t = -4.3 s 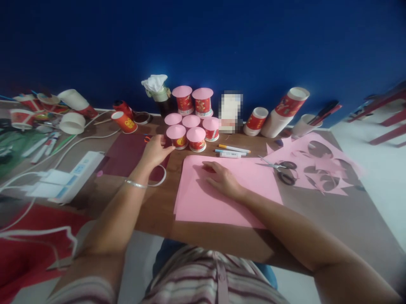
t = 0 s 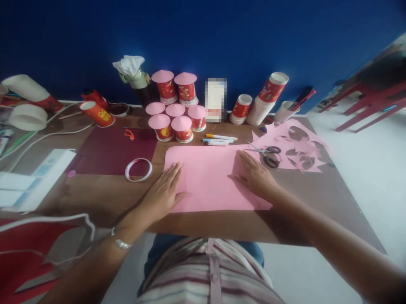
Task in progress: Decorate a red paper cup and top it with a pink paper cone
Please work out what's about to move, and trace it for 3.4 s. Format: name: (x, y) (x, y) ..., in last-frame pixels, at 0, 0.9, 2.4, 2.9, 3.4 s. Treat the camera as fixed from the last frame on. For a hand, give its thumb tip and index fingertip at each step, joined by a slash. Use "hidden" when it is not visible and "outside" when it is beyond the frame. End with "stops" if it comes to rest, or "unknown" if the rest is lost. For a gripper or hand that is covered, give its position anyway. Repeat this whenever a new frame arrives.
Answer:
stack of pink paper sheets: (214, 178) (216, 178) (220, 178) (224, 174) (224, 172)
left hand: (188, 193)/(184, 166) (187, 182)/(187, 163) (188, 206)/(180, 177) (191, 206)/(190, 179) (193, 205)/(199, 188)
right hand: (230, 173)/(235, 150) (214, 165)/(210, 149) (266, 188)/(263, 178) (263, 201)/(249, 190) (254, 201)/(239, 188)

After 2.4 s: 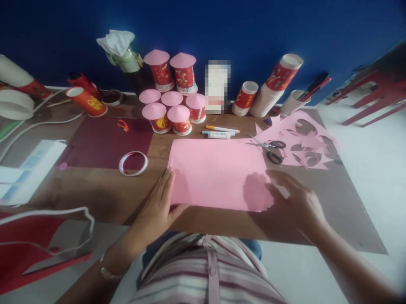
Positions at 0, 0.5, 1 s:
left hand: (184, 202)/(176, 172) (188, 202)/(187, 174) (189, 202)/(196, 184)
right hand: (267, 186)/(264, 175) (263, 199)/(248, 188) (253, 199)/(239, 184)

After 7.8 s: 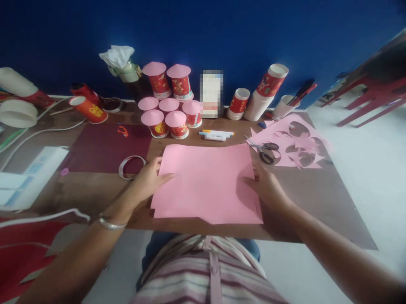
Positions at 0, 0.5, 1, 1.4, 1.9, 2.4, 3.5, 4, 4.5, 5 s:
stack of pink paper sheets: (207, 183) (209, 178) (211, 173) (210, 170) (211, 173) (211, 172) (214, 170) (214, 174) stops
left hand: (176, 173)/(168, 161) (172, 169)/(165, 151) (212, 225)/(211, 190) (212, 202)/(217, 194) (163, 202)/(181, 196) (174, 208)/(179, 186) (187, 200)/(188, 181) (194, 206)/(198, 191) (194, 207)/(199, 193) (163, 184)/(170, 172)
right hand: (244, 178)/(244, 168) (247, 178)/(244, 166) (232, 210)/(221, 198) (231, 208)/(220, 195) (225, 205)/(224, 194) (227, 201)/(220, 194) (224, 196)/(223, 192) (191, 149)/(192, 139) (197, 155)/(198, 149) (210, 157)/(208, 145)

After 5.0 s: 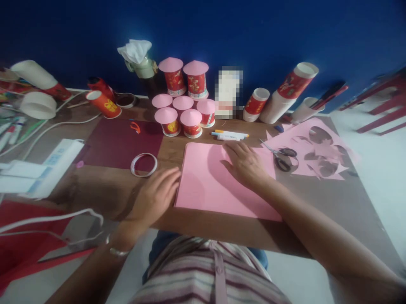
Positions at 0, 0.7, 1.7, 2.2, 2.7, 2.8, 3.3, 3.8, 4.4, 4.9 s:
white tape ring: (144, 165) (178, 157) (198, 188) (194, 190) stops
left hand: (174, 184)/(182, 173) (175, 173)/(180, 173) (192, 208)/(200, 169) (190, 203)/(198, 174) (188, 204)/(198, 177) (188, 204)/(198, 177) (176, 199)/(182, 178) (183, 225)/(178, 230) (194, 223)/(200, 217) (203, 202)/(203, 204)
right hand: (223, 160)/(220, 147) (236, 167)/(232, 154) (238, 167)/(233, 154) (237, 167)/(232, 154) (237, 167)/(233, 154) (236, 168)/(233, 154) (235, 168)/(232, 155) (235, 168)/(231, 155) (235, 168)/(230, 155) (264, 148)/(261, 143)

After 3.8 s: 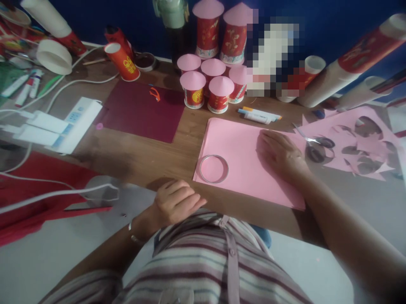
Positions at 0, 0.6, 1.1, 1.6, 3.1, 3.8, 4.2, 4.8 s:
white marker with yellow end: (262, 113) (262, 113) (262, 113) (262, 113) (300, 114) (275, 139) (269, 142) (217, 138)
yellow marker cap: (247, 109) (247, 109) (247, 109) (247, 109) (201, 133) (188, 131) stops
left hand: (202, 197)/(198, 200) (214, 197)/(222, 191) (228, 178)/(229, 179) (233, 150)/(243, 147) (207, 136)/(210, 123) (220, 193)/(233, 179) (228, 206)/(233, 173) (230, 207)/(234, 173)
right hand: (261, 150)/(259, 135) (260, 150)/(257, 135) (302, 131)/(297, 126) (276, 117)/(270, 116) (314, 110)/(308, 113) (285, 132)/(279, 133) (279, 136)/(274, 136) (215, 130)/(218, 136)

